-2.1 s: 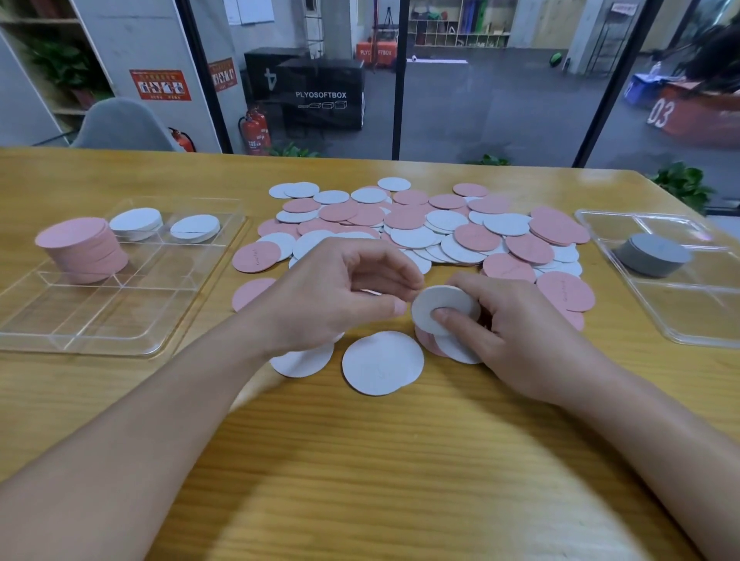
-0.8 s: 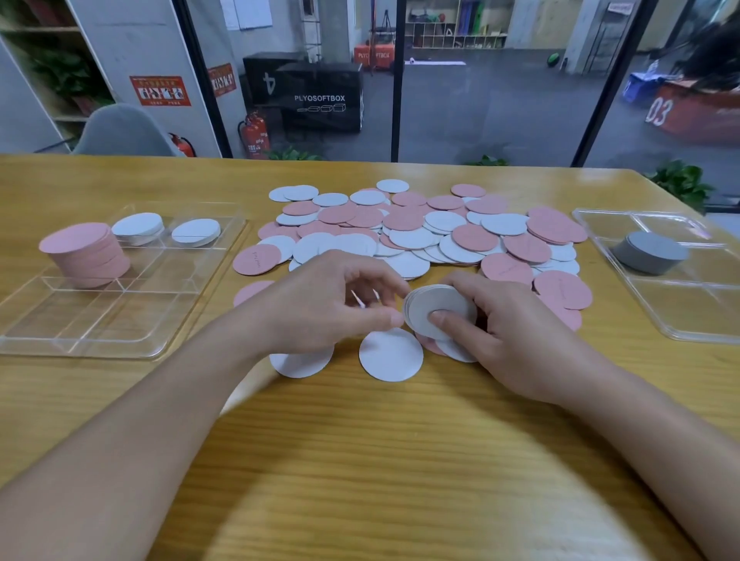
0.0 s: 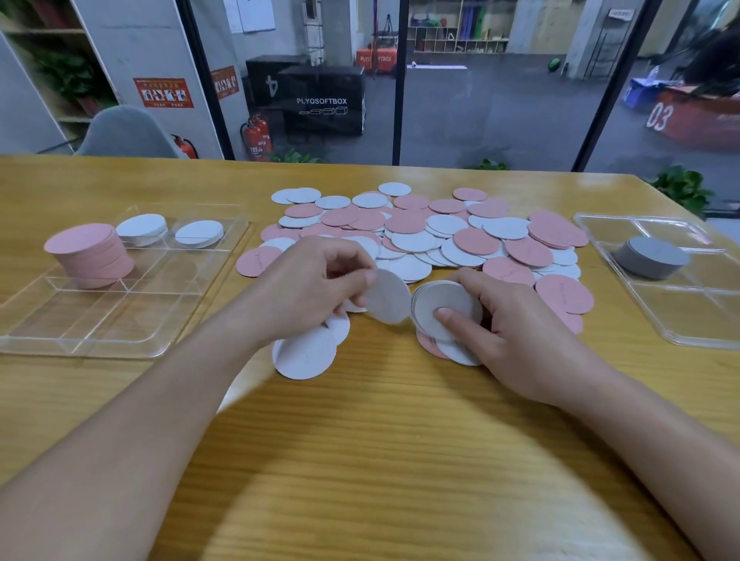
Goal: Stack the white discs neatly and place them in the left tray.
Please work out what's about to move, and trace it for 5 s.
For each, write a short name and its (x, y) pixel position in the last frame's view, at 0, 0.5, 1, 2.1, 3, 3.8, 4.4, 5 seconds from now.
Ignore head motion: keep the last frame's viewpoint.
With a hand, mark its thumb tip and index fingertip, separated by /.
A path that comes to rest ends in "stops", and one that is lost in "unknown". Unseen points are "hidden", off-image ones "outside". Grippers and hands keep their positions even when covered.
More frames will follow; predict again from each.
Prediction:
stack of white discs: (445, 309) (448, 303) (444, 309) (524, 314) (516, 311) (481, 336) (488, 333) (541, 303)
white disc: (385, 296) (402, 303) hidden hidden hidden hidden hidden hidden
white disc: hidden hidden hidden (443, 313) (462, 320) hidden hidden hidden
left hand: (370, 273)/(367, 289) (378, 295)/(388, 277) (388, 302)/(407, 294) (444, 316)/(449, 284) (437, 312)/(446, 290) (432, 345)/(428, 310) (427, 320)/(460, 321) (498, 317)/(498, 321)
right hand: (446, 312)/(447, 312) (446, 306)/(452, 304) (443, 315)/(447, 314) (522, 314)/(529, 322) (516, 314)/(519, 314) (482, 348)/(478, 334) (489, 341)/(482, 331) (535, 306)/(548, 313)

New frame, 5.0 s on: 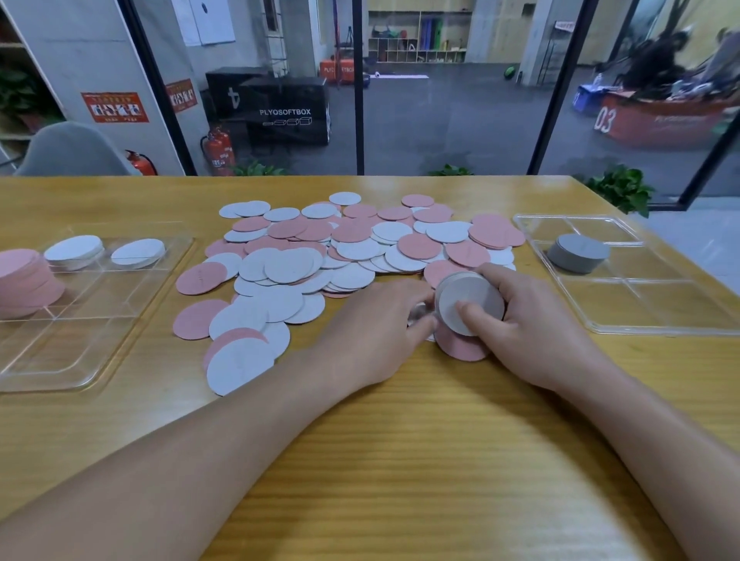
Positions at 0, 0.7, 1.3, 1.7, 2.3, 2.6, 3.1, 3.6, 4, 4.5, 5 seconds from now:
stack of white discs: (469, 303) (468, 303) (450, 319) (442, 320) (443, 329) (444, 323) (455, 315) (452, 319) (449, 314) (448, 328) (448, 328)
white disc: hidden (423, 309) (378, 300) hidden hidden hidden hidden hidden hidden hidden hidden
white disc: hidden hidden (382, 322) (382, 321) (382, 319) (382, 305) (385, 302) (379, 298) (425, 311) hidden hidden
white disc: hidden hidden (423, 320) (423, 320) (423, 320) (423, 320) (423, 320) (423, 320) (417, 317) (411, 313) (394, 314)
left hand: (432, 319)/(431, 323) (436, 327)/(425, 295) (362, 284)/(372, 294) (385, 308)/(417, 309) (387, 328)/(387, 302) (374, 294)/(377, 281) (382, 290)/(371, 291) (370, 295)/(363, 261) (392, 308)/(409, 299) (370, 316)/(401, 326) (406, 325)/(388, 293)
right hand: (464, 306)/(477, 312) (464, 303)/(474, 311) (445, 322)/(450, 325) (442, 326)/(437, 316) (442, 337)/(455, 339) (443, 331)/(437, 316) (451, 320)/(449, 308) (448, 324)/(446, 312) (449, 319)/(444, 288) (448, 336)/(452, 331) (448, 334)/(449, 332)

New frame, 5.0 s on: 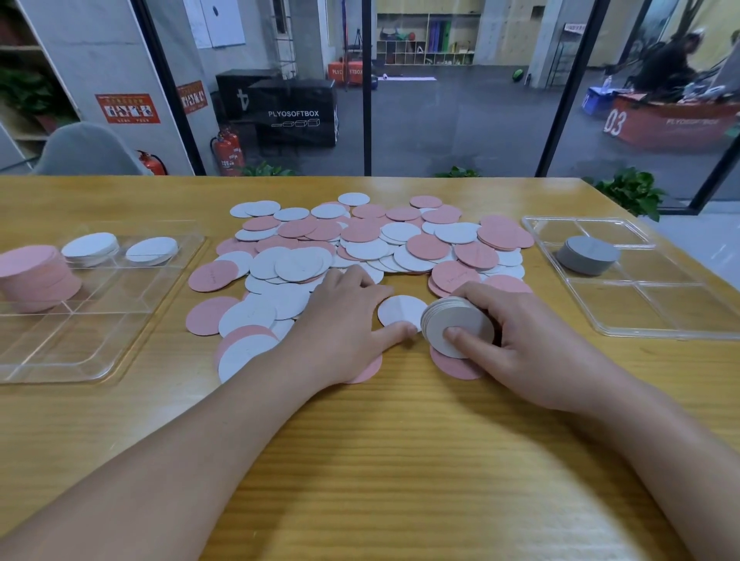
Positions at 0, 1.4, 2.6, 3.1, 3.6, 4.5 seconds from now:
stack of white discs: (457, 327) (386, 372) (341, 447) stops
white disc: hidden hidden hidden (323, 311) (314, 310) (360, 293)
left hand: (415, 324)/(397, 292) (354, 380)/(367, 373) (319, 350)/(311, 293) (351, 336)/(356, 264) (319, 341)/(319, 288) (334, 293)/(351, 304)
right hand: (457, 334)/(458, 332) (383, 389)/(392, 374) (352, 355)/(362, 353) (351, 322)/(356, 307) (349, 310)/(354, 274) (378, 296)/(377, 274)

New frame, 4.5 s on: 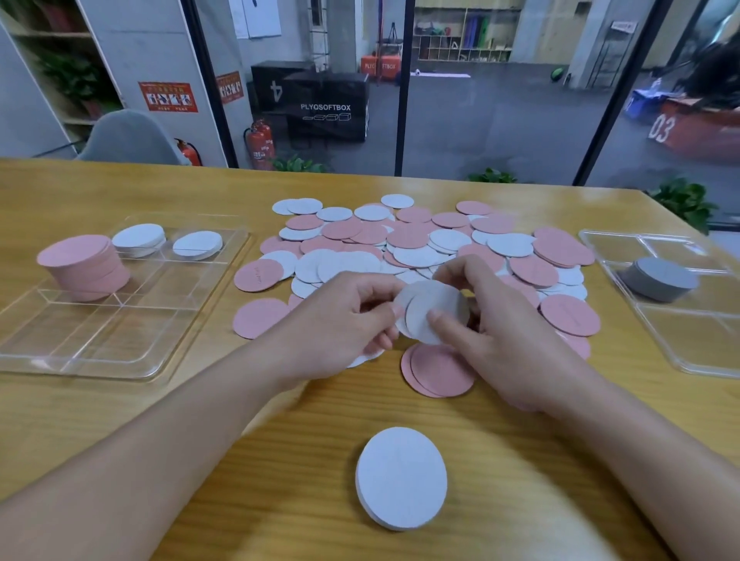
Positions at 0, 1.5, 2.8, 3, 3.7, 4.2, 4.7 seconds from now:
white disc: hidden hidden (363, 276) (397, 298) hidden hidden hidden
white disc: hidden hidden hidden hidden (347, 278) (344, 285) (387, 301)
left hand: (390, 305)/(408, 319) (384, 299)/(391, 272) (353, 256)/(362, 260) (384, 280)/(390, 289) (358, 265)/(354, 252) (368, 298)/(352, 270) (377, 280)/(377, 291)
right hand: (439, 312)/(439, 290) (446, 303)/(443, 286) (437, 313)/(452, 321) (441, 309)/(445, 304) (433, 317)/(452, 328) (433, 317)/(453, 327) (437, 311)/(441, 308)

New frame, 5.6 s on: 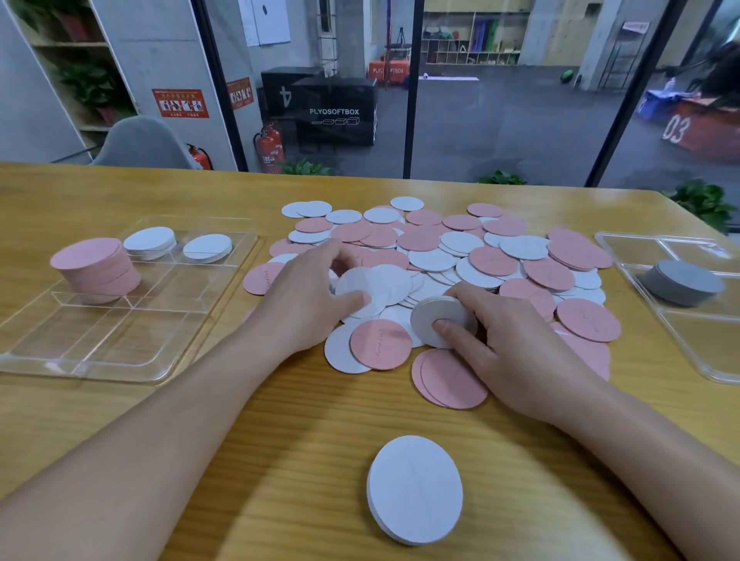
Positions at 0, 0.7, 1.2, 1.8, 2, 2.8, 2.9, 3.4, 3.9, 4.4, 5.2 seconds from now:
stack of white discs: (443, 322) (438, 323) (440, 321) (446, 311) (449, 305) (445, 319) (444, 318) (448, 315) (446, 316) (441, 313) (435, 321)
white disc: (388, 283) (387, 284) (385, 285) (397, 290) (409, 306) hidden hidden hidden hidden hidden hidden
white disc: (402, 326) (402, 326) (402, 326) (402, 326) (402, 326) (402, 326) (402, 326) (397, 319) (387, 310) (405, 313) hidden
pink disc: (380, 344) (380, 344) (380, 344) (380, 344) (380, 344) (371, 364) stops
left hand: (365, 294)/(357, 276) (399, 299)/(411, 307) (379, 286)/(372, 284) (380, 282)/(380, 278) (390, 293)/(394, 293) (375, 337)/(376, 331) (392, 324)/(372, 323) (406, 340)/(390, 295) (380, 293)/(376, 294) (392, 296)/(400, 292) (339, 358)/(369, 316)
right hand: (445, 324)/(458, 330) (439, 328)/(435, 314) (443, 325)/(457, 331) (447, 315)/(465, 324) (451, 310)/(452, 305) (447, 321)/(456, 326) (447, 322)/(454, 325) (449, 317)/(466, 327) (448, 319)/(460, 324) (443, 320)/(447, 314) (437, 326)/(449, 329)

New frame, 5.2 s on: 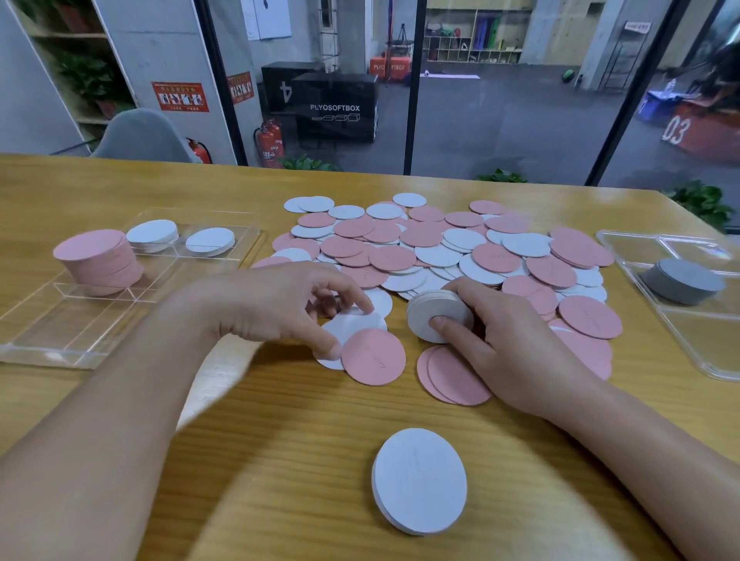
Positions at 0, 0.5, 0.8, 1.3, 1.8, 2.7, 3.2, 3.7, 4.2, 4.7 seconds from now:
white disc: (354, 332) (353, 330) (377, 304) (390, 304) (423, 316) hidden hidden hidden hidden hidden
white disc: hidden hidden hidden hidden hidden (375, 309) (367, 313) (380, 283) (396, 299) hidden
pink disc: (373, 356) (387, 357) (394, 367) stops
left hand: (343, 351)/(373, 310) (352, 345)/(355, 310) (383, 288)/(386, 288) (375, 300)/(382, 273) (397, 296)/(417, 288) (377, 322)/(382, 308) (372, 324)/(384, 281) (372, 264)/(372, 279) (371, 301)/(383, 287) (375, 295)/(380, 289)
right hand: (442, 321)/(453, 324) (444, 321)/(452, 324) (444, 322)/(455, 327) (445, 321)/(461, 328) (438, 326)/(438, 314) (441, 324)/(451, 326) (442, 323)/(454, 328) (443, 322)/(446, 311) (444, 320)/(450, 309) (439, 324)/(447, 316)

